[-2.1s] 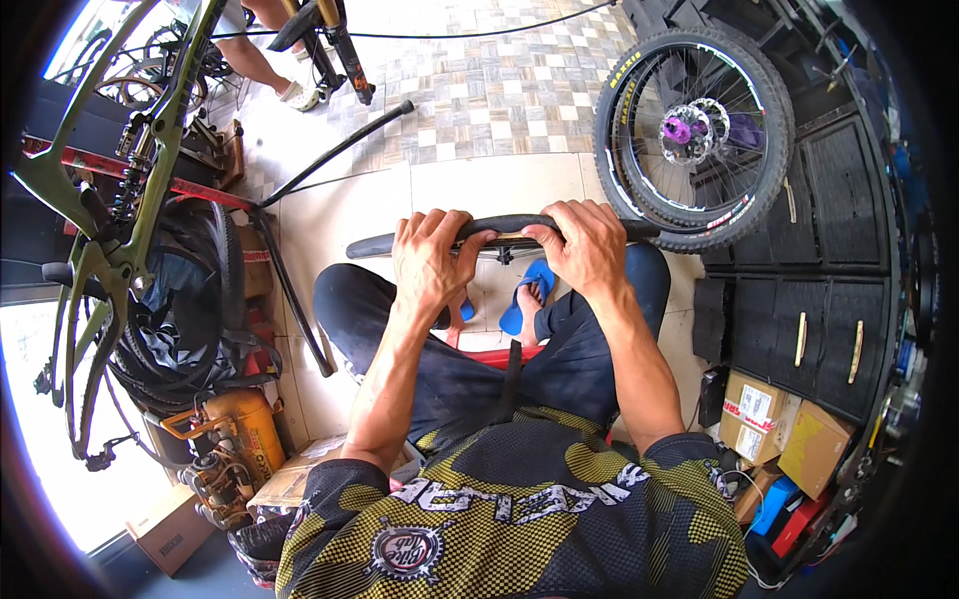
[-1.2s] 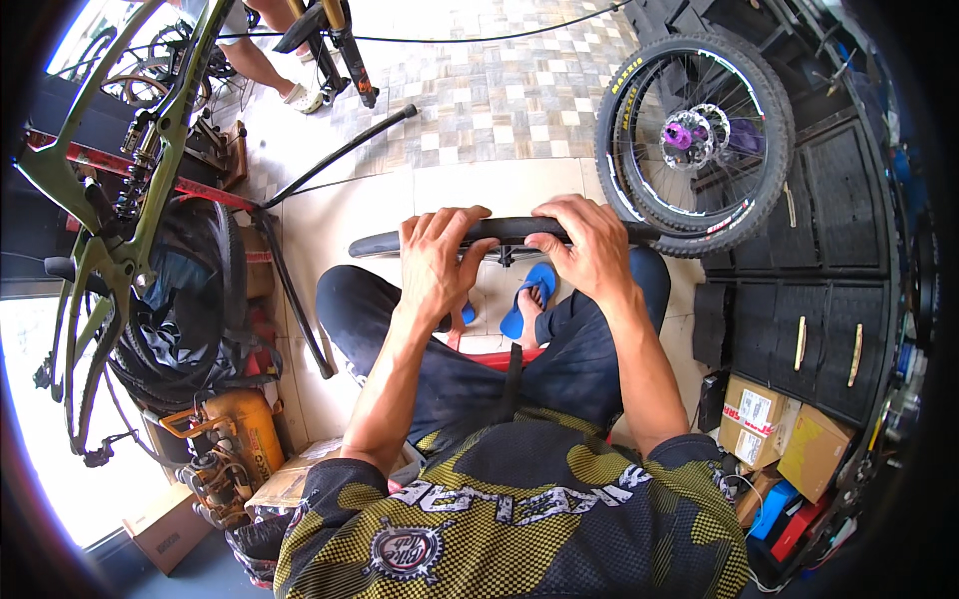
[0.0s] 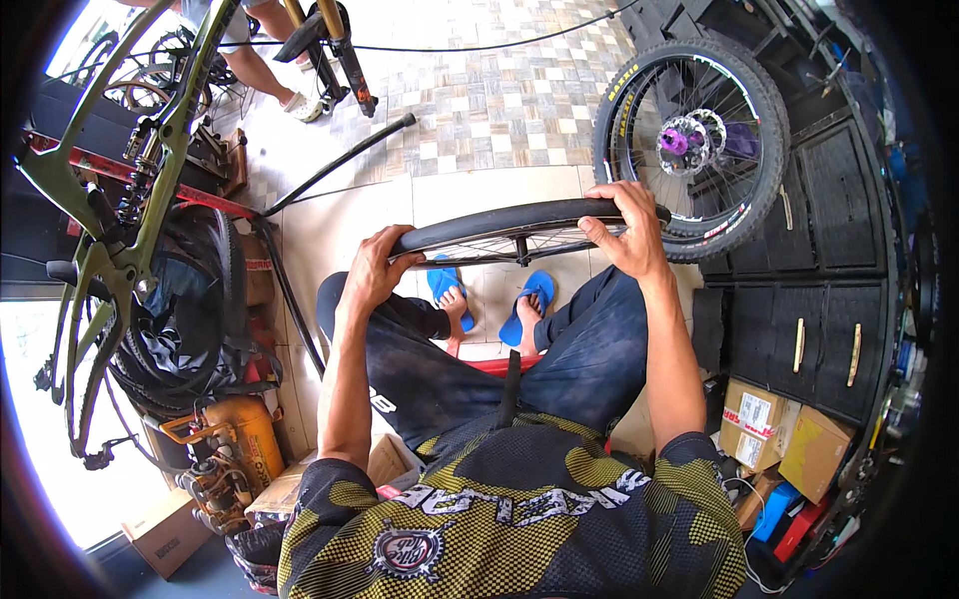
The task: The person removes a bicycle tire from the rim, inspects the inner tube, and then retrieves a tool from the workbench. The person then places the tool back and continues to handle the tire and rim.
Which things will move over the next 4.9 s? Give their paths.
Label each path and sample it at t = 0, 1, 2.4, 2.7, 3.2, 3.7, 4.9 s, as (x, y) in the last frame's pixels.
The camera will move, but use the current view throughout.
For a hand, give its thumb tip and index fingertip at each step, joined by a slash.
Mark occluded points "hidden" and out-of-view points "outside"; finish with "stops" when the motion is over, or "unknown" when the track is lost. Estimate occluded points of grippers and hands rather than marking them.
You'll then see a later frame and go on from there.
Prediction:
black bicycle wheel with tan-wall tire: (520, 237) (497, 235) (502, 248) (509, 249) (497, 246) stops
left hand: (425, 259)/(414, 228) (491, 231)/(462, 216) (495, 249)/(472, 229) (407, 266)/(394, 238) (496, 243)/(482, 210) (496, 241)/(475, 226) (423, 255)/(412, 220)
right hand: (577, 222)/(591, 198) (525, 224)/(539, 204) (532, 236)/(548, 222) (561, 240)/(581, 215) (514, 246)/(530, 209) (511, 243)/(532, 223) (548, 238)/(567, 212)

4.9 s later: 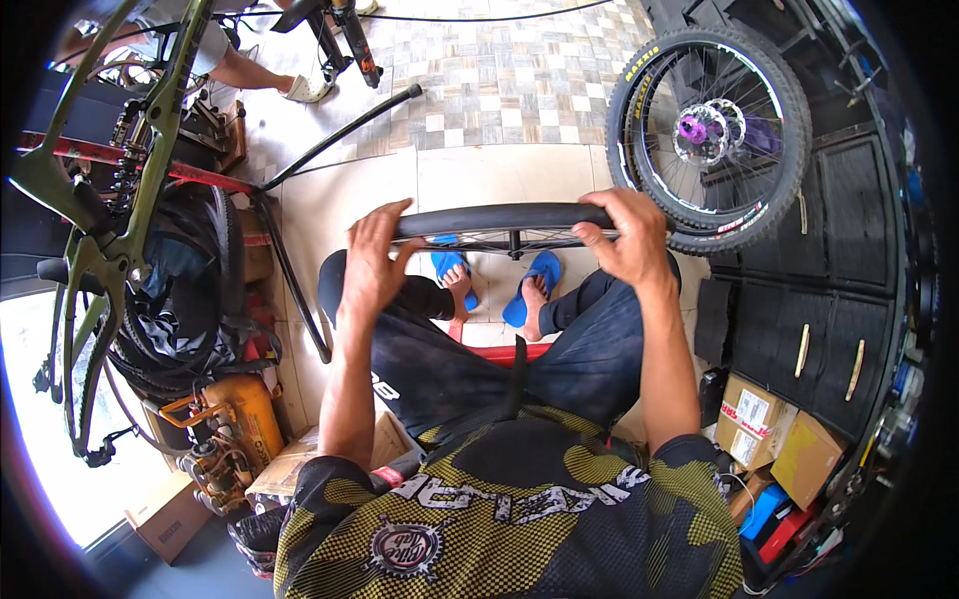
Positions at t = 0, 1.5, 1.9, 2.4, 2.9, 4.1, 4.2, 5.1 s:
black bicycle wheel with tan-wall tire: (514, 232) (511, 235) (512, 237) (525, 216) (501, 208) (526, 204) (527, 205) (557, 198)
left hand: (430, 241)/(419, 204) (512, 215)/(480, 217) (508, 225)/(483, 205) (440, 208)/(428, 175) (420, 205)/(406, 176) (495, 168)/(476, 179) (498, 166)/(479, 181) (442, 212)/(437, 185)
right hand: (566, 231)/(586, 202) (532, 213)/(554, 205) (535, 216)/(554, 203) (569, 205)/(596, 162) (566, 183)/(576, 164) (532, 167)/(558, 169) (534, 164)/(560, 169) (638, 161)/(640, 149)

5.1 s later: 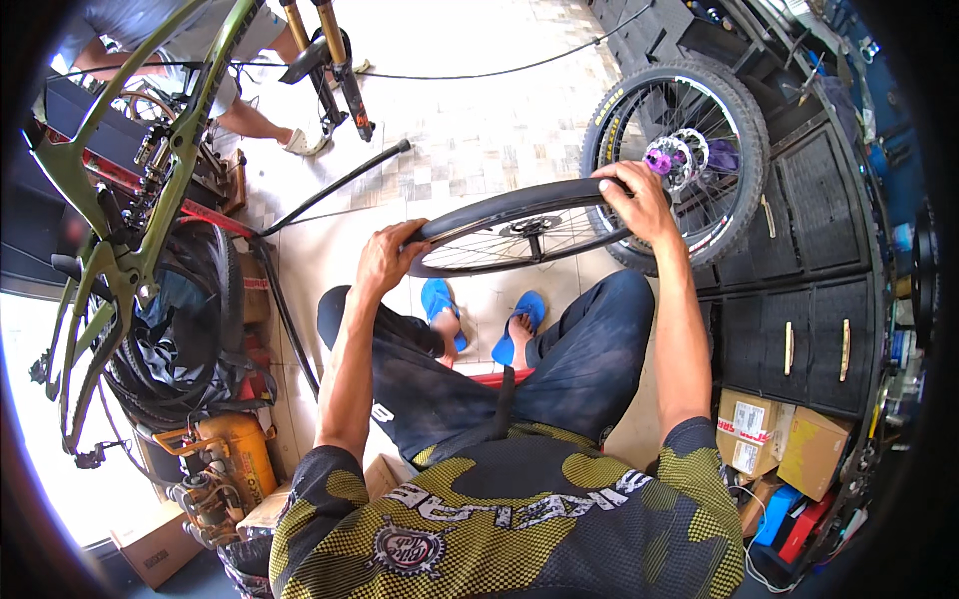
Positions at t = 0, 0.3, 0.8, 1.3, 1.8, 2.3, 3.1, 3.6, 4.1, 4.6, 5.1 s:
black bicycle wheel with tan-wall tire: (529, 228) (477, 238) (479, 226) (485, 233) (490, 243) (492, 255) stops
left hand: (430, 246)/(424, 223) (489, 217)/(486, 189) (442, 213)/(418, 209) (464, 200)/(441, 211) (476, 216)/(452, 233) (479, 227)/(453, 247) (503, 218)/(476, 234) (505, 219)/(476, 233) (503, 218)/(474, 232) (502, 218)/(470, 235) (502, 226)/(465, 242)
right hand: (596, 187)/(599, 178) (491, 213)/(500, 183) (479, 209)/(496, 187) (500, 193)/(521, 197) (513, 209)/(535, 223) (517, 220)/(540, 233) (540, 254)/(549, 221) (541, 268)/(554, 240) (530, 270)/(542, 239) (515, 274)/(523, 244) (575, 255)/(594, 208)

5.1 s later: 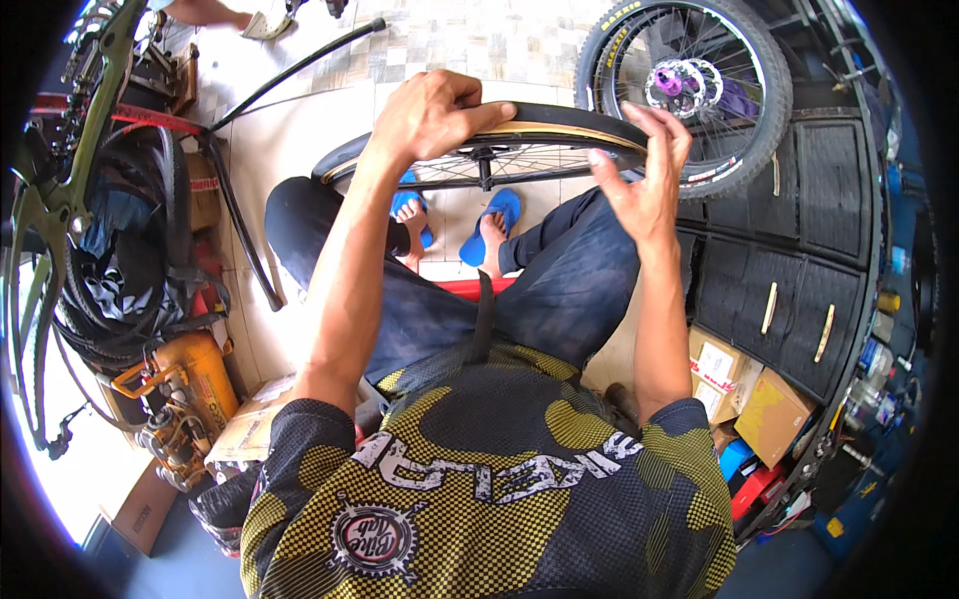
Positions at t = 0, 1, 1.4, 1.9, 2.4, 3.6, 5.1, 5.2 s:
black bicycle wheel with tan-wall tire: (484, 151) (523, 112) (511, 94) (529, 68) (534, 44) (557, 69) (571, 71) (586, 74)
dark gray rag: hidden (874, 119) (874, 119) (874, 119) (874, 119) (891, 180) (909, 188) (909, 188)
left hand: (506, 110)/(455, 125) (469, 73)/(444, 59) (512, 0)/(484, 8) outside outside (560, 32)/(535, 9) (565, 12)/(531, 3) (573, 27)/(540, 17)
right hand: (589, 159)/(622, 111) (570, 47)/(572, 21) (779, 145)/(801, 128) (763, 112)/(772, 104) (825, 55)/(830, 50) (907, 208)/(903, 215) (862, 207)/(865, 204) (851, 247)/(853, 244)

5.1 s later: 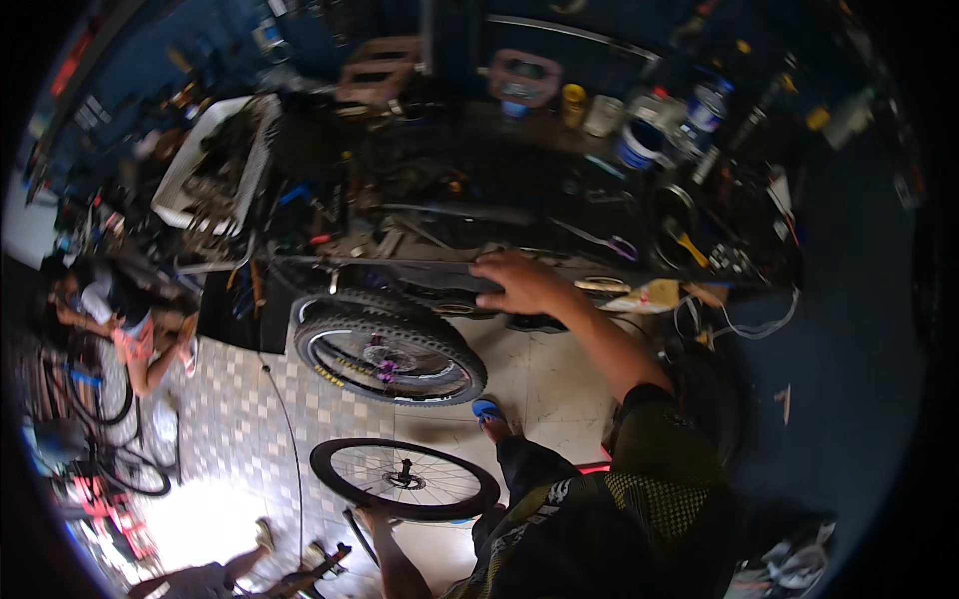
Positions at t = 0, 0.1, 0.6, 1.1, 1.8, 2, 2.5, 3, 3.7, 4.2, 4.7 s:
black bicycle wheel with tan-wall tire: (405, 479) (404, 467) (405, 446) (406, 461) (410, 478) (410, 477) (414, 481) (424, 473) (508, 407) (500, 416) (457, 460)
left hand: (371, 490)/(363, 496) (380, 487)/(371, 490) (378, 457)/(367, 458) (380, 483)/(372, 487) (397, 498)/(377, 506) (393, 499)/(378, 507) (388, 491)/(383, 493) (421, 472)/(417, 476) (455, 433)/(457, 438) (441, 453)/(450, 454) (431, 488)/(429, 485)
right hand: (475, 288)/(469, 247) (518, 320)/(515, 289) (618, 323)/(621, 304) (576, 318)/(575, 299) (497, 328)/(492, 311) (453, 361)/(448, 344) (488, 465)/(484, 443) (604, 393)/(607, 375) (698, 302)/(697, 295) (732, 188)/(731, 172) (734, 180)/(731, 168)

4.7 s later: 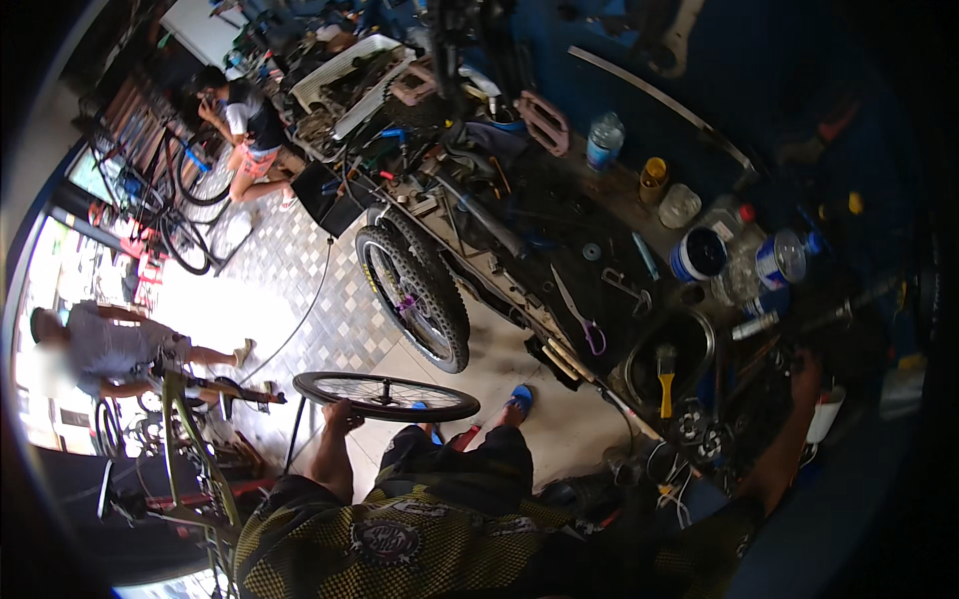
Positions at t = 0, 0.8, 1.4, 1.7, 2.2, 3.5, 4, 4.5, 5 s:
black bicycle wheel with tan-wall tire: (385, 397) (389, 401) (385, 393) (390, 396) (395, 395) (371, 387) (380, 386) (352, 410) (321, 408)
left hand: (350, 398)/(352, 396) (340, 399)/(342, 401) (338, 382)/(341, 383) (336, 383)/(336, 390) (339, 382)/(335, 388) (332, 424)/(328, 428) (336, 404)/(336, 411) (312, 411)/(308, 416) (315, 409)/(308, 406)
right hand: (797, 365)/(802, 350) (795, 368)/(801, 348) (808, 359)/(812, 349) (792, 386)/(793, 378) (794, 369)/(797, 356) (789, 337)/(788, 324) (813, 345)/(814, 337) (817, 380)/(816, 368) (384, 416)/(389, 411)

